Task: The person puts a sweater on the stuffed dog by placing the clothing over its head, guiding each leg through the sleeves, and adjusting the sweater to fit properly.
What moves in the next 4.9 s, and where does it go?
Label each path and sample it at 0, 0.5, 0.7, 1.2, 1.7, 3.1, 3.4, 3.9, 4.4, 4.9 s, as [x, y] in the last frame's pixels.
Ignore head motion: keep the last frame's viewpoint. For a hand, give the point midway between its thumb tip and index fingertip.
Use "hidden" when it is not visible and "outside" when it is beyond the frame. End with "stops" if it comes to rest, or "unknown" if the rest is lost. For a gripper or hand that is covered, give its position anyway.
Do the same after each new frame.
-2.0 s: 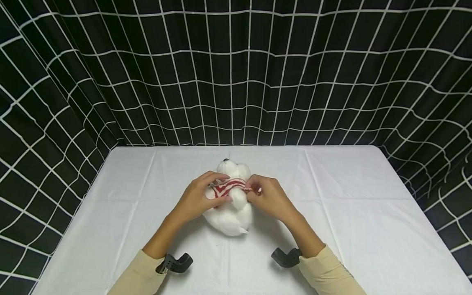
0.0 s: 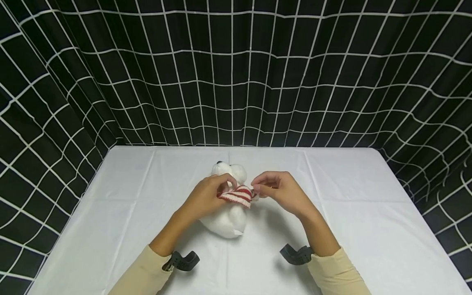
right hand: [262, 185] [263, 188] [260, 187] [259, 190] [258, 185] [264, 191] [260, 191] [260, 193] stops

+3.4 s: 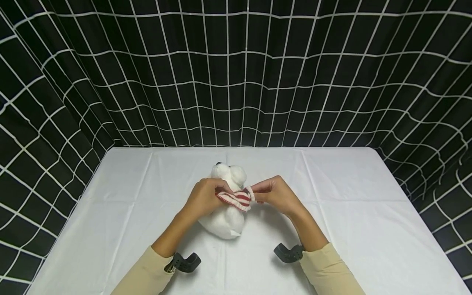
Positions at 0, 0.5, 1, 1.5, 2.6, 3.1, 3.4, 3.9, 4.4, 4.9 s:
white stuffed dog: [224, 204] [225, 204] [224, 204] [226, 203] [226, 204] [225, 203] [229, 204] [235, 202] [237, 203] [241, 202]
red and white striped sweater: [237, 199] [238, 200] [238, 200] [233, 199] [230, 203] [229, 197] [228, 194] [236, 192] [239, 193] [242, 191]
left hand: [242, 193] [242, 193] [243, 194] [242, 191] [238, 191] [234, 182] [230, 180] [231, 188] [234, 188] [237, 185]
right hand: [258, 191] [258, 193] [256, 194] [257, 195] [255, 200] [259, 198] [264, 193] [269, 194] [264, 199] [269, 199]

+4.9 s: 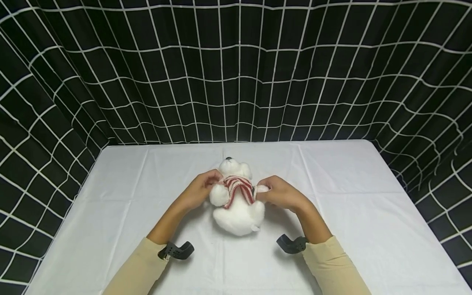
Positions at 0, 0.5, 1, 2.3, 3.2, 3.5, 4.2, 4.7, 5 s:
white stuffed dog: [237, 197] [235, 197] [232, 197] stops
red and white striped sweater: [238, 187] [236, 186] [232, 187] [228, 187] [231, 186] [231, 184] [231, 181] [231, 182] [230, 187]
left hand: [233, 181] [226, 178] [221, 177] [223, 186] [218, 189] [220, 197] [226, 197] [226, 196] [217, 198]
right hand: [266, 194] [269, 195] [263, 194] [256, 184] [262, 185] [265, 191] [258, 201] [260, 202] [267, 201]

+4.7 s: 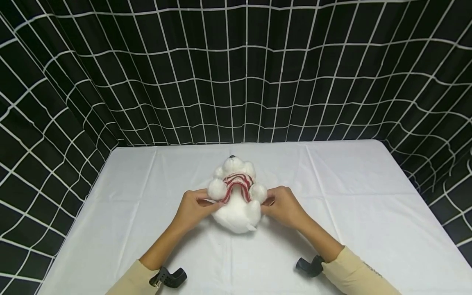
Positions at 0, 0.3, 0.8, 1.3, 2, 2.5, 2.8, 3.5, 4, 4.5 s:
red and white striped sweater: [238, 183] [237, 188] [234, 194] [236, 191] stops
left hand: [233, 196] [225, 199] [212, 199] [222, 191] [224, 190] [227, 191] [229, 192] [231, 182] [232, 183] [234, 185]
right hand: [268, 203] [275, 202] [282, 202] [269, 195] [260, 189] [263, 192] [262, 191] [255, 178] [257, 180] [257, 185]

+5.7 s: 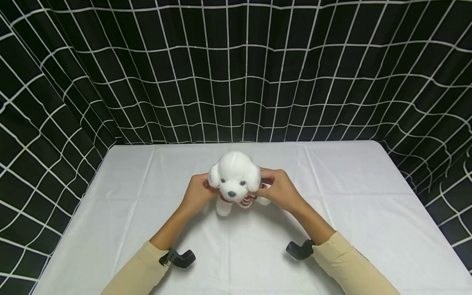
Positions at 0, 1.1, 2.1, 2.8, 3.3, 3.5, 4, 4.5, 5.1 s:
white stuffed dog: [237, 183] [241, 191] stops
red and white striped sweater: [246, 199] hidden [244, 170] [247, 173] [247, 174] [247, 174] [245, 172] [241, 172] [237, 174]
left hand: [235, 182] [242, 188] [248, 188] [248, 186] [248, 188] [248, 186] [239, 189] [238, 179] [238, 178]
right hand: [258, 182] [264, 168] [259, 168] [264, 173] [269, 177] [268, 177] [264, 176] [261, 191] [254, 188]

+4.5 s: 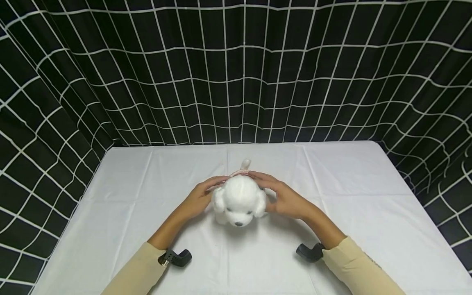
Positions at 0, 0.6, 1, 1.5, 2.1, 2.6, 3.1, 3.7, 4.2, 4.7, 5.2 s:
red and white striped sweater: [239, 174] [235, 176] [228, 181] [233, 178] [225, 182] [223, 182] [224, 182] [240, 177] [241, 177] hidden hidden
left hand: [237, 180] [237, 179] [230, 178] [230, 184] [231, 185] [229, 181] [228, 183] [228, 192] [236, 202] [241, 201] [242, 199]
right hand: [259, 192] [253, 189] [254, 193] [259, 183] [243, 189] [243, 189] [246, 188] [270, 191] [265, 197] stops

